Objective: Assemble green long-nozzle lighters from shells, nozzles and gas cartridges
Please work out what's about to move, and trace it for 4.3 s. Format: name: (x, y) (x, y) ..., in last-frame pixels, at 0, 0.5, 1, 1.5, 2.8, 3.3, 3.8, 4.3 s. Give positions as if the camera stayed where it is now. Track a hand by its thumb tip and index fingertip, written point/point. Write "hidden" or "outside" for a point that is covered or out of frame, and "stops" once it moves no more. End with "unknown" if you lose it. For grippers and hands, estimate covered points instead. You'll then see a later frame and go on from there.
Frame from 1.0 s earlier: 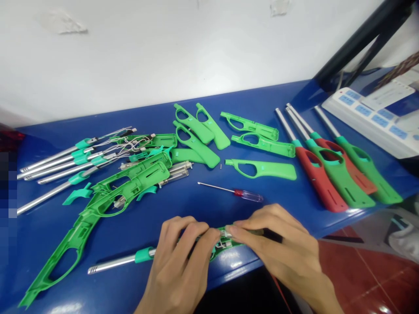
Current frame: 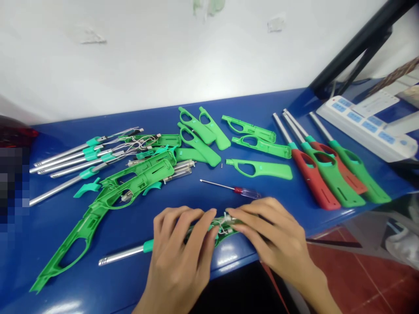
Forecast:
green long-nozzle lighter body: (208, 232) (201, 235) (204, 234) (205, 234) (200, 236) (196, 238) stops
green lighter shell half: (261, 169) (261, 169) (261, 169) (261, 169) (261, 168) (264, 168) (333, 164) (275, 174)
left hand: (208, 225)/(215, 215) (204, 244)/(203, 224) (206, 247)/(212, 227) (206, 247)/(215, 228) (199, 252)/(220, 234) (191, 252)/(210, 239) (177, 253)/(200, 245) (174, 253)/(198, 246)
right hand: (239, 221)/(228, 212) (239, 225)/(228, 215) (243, 231)/(230, 222) (244, 231)/(226, 220) (272, 177)/(265, 159) (278, 178)/(270, 167) (322, 187)/(301, 161) (284, 192)/(282, 174)

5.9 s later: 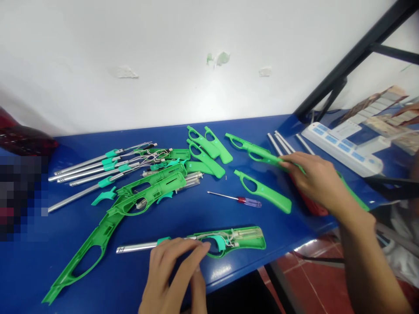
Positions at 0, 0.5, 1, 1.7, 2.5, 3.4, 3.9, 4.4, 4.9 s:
green long-nozzle lighter body: hidden hidden (209, 241) (206, 243) (206, 246) (208, 247) (211, 258) (213, 258) (208, 272)
green lighter shell half: (272, 160) (265, 253) (248, 261) (230, 239) (231, 241) (233, 239) (236, 250) (233, 250) (228, 265)
right hand: (281, 163)/(274, 165) (304, 249)/(271, 232) (262, 276)/(246, 237) (239, 250)/(231, 227) (240, 251)/(231, 224) (242, 245)/(234, 227) (247, 255)/(240, 244) (249, 256)/(242, 246) (247, 271)/(237, 261)

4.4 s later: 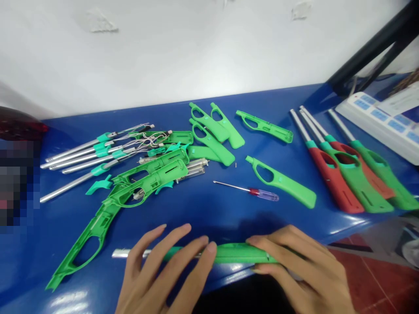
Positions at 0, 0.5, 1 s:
green long-nozzle lighter body: (217, 255) (211, 271) (211, 288)
green lighter shell half: (241, 251) (236, 268) (239, 284)
right hand: (260, 256)/(252, 244) (257, 273)/(246, 261) (249, 291)/(247, 281)

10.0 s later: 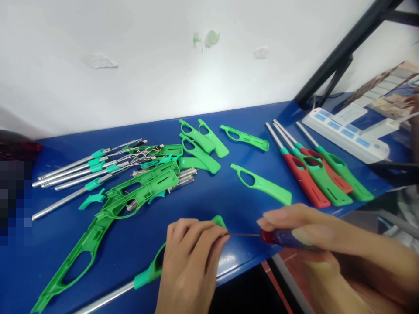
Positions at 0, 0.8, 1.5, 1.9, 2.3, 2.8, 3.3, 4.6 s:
green long-nozzle lighter body: (170, 254) (170, 253) (171, 252) (171, 254) (171, 252) (170, 255) (164, 261) (165, 262)
screwdriver with red and purple handle: (264, 235) (266, 230) (266, 235) (252, 236) (240, 237) hidden hidden (230, 238)
left hand: (215, 234)/(225, 233) (220, 235)/(228, 237) (220, 240)/(232, 222) (215, 232)/(230, 214) (216, 229)/(227, 209) (199, 245)/(210, 221) (204, 245)/(211, 223) (208, 243)/(212, 224)
right hand: (286, 234)/(291, 244) (291, 222)/(296, 231) (296, 250)/(279, 247) unknown

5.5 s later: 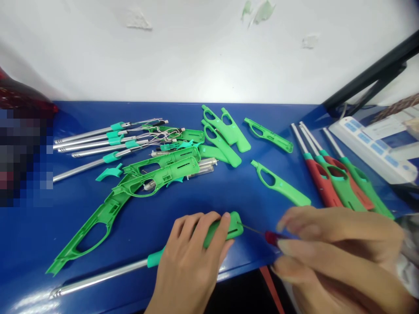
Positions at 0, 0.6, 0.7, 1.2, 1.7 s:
right hand: (281, 247)/(269, 250) (285, 240)/(277, 230) (291, 232)/(287, 218) (285, 234)/(282, 214) (276, 243)/(277, 225)

